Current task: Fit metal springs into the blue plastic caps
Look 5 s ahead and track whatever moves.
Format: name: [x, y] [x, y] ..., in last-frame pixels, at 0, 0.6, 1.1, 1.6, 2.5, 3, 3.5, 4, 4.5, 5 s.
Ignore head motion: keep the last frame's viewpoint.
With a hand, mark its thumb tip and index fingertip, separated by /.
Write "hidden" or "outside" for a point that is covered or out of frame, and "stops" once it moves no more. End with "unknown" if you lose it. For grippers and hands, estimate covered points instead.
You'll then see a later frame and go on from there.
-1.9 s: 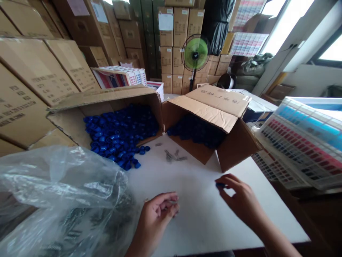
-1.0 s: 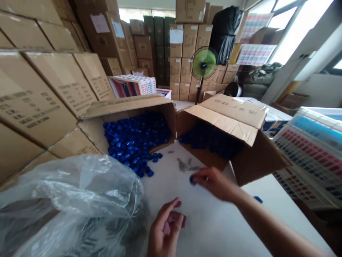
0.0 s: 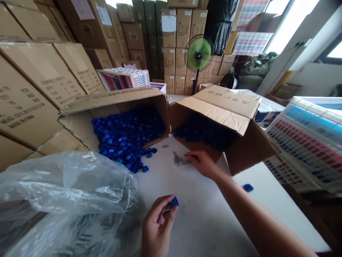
blue plastic cap: [174, 202] [168, 206] [154, 203] [149, 202] [135, 209] [147, 207] [147, 211] [148, 215] [155, 220] [166, 216]
small metal spring: [186, 158] hidden hidden [156, 195] [150, 200] [161, 194] [164, 195] [167, 198] hidden hidden
blue plastic cap half: hidden hidden hidden hidden [157, 168] [166, 188] [168, 190] [170, 196] [169, 204] [173, 208]
left hand: [176, 209]/[173, 198] [172, 209]/[169, 198] [158, 204]/[158, 190] [157, 204]/[156, 189] [148, 209]/[147, 196] [157, 204]/[158, 192] [159, 205]/[160, 195] [161, 206]/[162, 197] [167, 213]/[168, 199] [172, 214]/[172, 202]
right hand: [187, 158]/[185, 157] [160, 160]/[153, 159] [157, 197]/[160, 181] [162, 200]/[151, 190] [155, 172]/[155, 166] [169, 184]/[164, 180] [170, 187]/[168, 188] [172, 190]/[170, 196] [170, 204]/[171, 203] [174, 209]/[176, 205]

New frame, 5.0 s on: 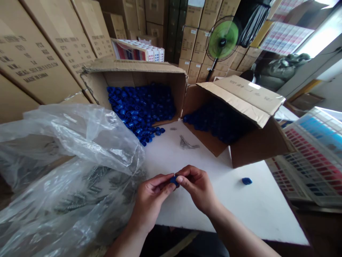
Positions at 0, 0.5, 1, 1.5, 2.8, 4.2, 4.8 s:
blue plastic cap: [175, 181] [187, 183] [251, 176] [255, 175] [260, 182] stops
blue plastic cap half: [176, 180] [188, 182] hidden hidden hidden hidden hidden
blue plastic cap: hidden hidden hidden hidden [184, 185] [188, 151] [186, 148]
left hand: [175, 185]/[175, 176] [186, 190]/[183, 175] unknown
right hand: [178, 181]/[178, 179] [192, 185]/[184, 178] [243, 178]/[239, 171] [250, 176]/[254, 175] [187, 180]/[181, 193] [203, 149]/[194, 149] [204, 146]/[198, 149]

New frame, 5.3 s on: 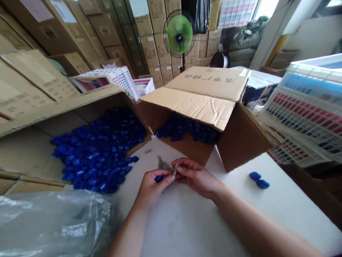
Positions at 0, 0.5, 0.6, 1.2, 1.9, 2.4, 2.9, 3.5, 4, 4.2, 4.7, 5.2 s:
left hand: [176, 176]/[174, 175] [166, 171]/[163, 170] [165, 171]/[163, 170] unknown
right hand: [179, 169]/[174, 166] [179, 165]/[178, 163] [180, 165]/[178, 164] [177, 168]/[178, 165] [177, 170]/[172, 166] [178, 171]/[177, 165] [179, 167]/[175, 165] [186, 164]/[183, 159] [177, 172]/[175, 170] [177, 173]/[176, 169] [178, 168]/[179, 173] [180, 165]/[178, 167]

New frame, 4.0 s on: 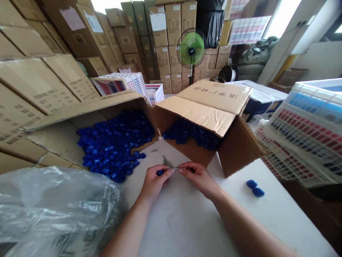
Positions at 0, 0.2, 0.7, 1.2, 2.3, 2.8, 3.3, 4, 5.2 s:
blue plastic cap: [160, 173] [160, 173] [161, 174] [162, 173] [163, 174] [166, 177] [171, 169] [167, 165] [159, 162]
small metal spring: [176, 168] [176, 169] [176, 169] [177, 169] [176, 171] [177, 171] [180, 166] [180, 162] [187, 160]
left hand: [174, 170]/[171, 172] [175, 170]/[172, 174] [176, 172]/[174, 171] [175, 172]/[173, 171] [177, 174]/[175, 173] [177, 175]/[177, 172] [177, 170]/[180, 169] [181, 166]/[178, 166] [169, 156]/[169, 153]
right hand: [179, 170]/[177, 169] [179, 170]/[178, 168] [180, 166]/[180, 172] [182, 164]/[180, 167] [178, 168]/[179, 175] [179, 166]/[182, 175] [184, 160]/[182, 170] [184, 159]/[179, 164] [189, 161]/[187, 157]

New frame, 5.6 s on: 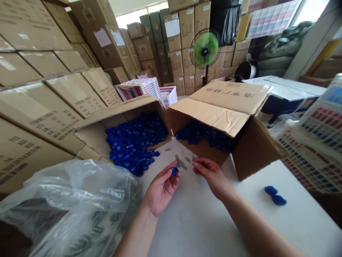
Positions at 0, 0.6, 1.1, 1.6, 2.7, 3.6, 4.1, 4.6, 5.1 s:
blue plastic cap: [174, 171] [177, 183] [172, 182] [159, 186] [173, 188] [181, 200] [194, 210] [291, 190] [283, 195]
small metal spring: [194, 160] [176, 179] [172, 179] [158, 185] [173, 186] hidden hidden hidden hidden
blue plastic cap half: hidden hidden hidden [158, 155] [175, 182] [183, 198] [197, 210] hidden hidden
left hand: [172, 173]/[174, 164] [175, 185]/[174, 176] [169, 187]/[167, 178] [155, 193]/[152, 183] [169, 192]/[169, 183] [179, 206]/[179, 196] [189, 215]/[188, 200] unknown
right hand: [194, 164]/[193, 162] [179, 181]/[172, 179] [173, 157]/[169, 156] [156, 159]/[157, 156] [176, 181]/[176, 177] [182, 208]/[183, 197] [193, 226]/[189, 204] [294, 194]/[297, 188] [197, 174]/[198, 173]

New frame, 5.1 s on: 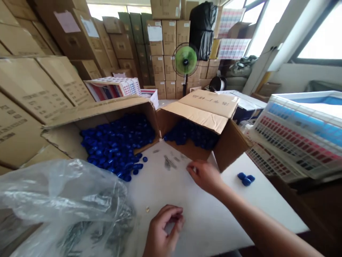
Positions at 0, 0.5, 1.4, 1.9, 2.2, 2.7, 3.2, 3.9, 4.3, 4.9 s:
blue plastic cap half: hidden hidden hidden hidden [146, 166] [166, 180] [165, 191] [163, 190] [163, 190] [161, 188]
blue plastic cap: hidden hidden hidden hidden hidden [172, 166] [170, 177] [168, 174] [167, 175] [162, 172]
small metal spring: hidden hidden hidden hidden hidden hidden [181, 165] [168, 168] [165, 172] [161, 170]
right hand: [189, 170]/[189, 170] [176, 148]/[178, 148] [144, 211]/[146, 206] [186, 168]/[179, 166] [184, 144]/[186, 144] [175, 163]/[174, 166] [183, 166]/[174, 166] [173, 171]/[167, 167] [170, 171]/[166, 168] [162, 191]/[161, 187]

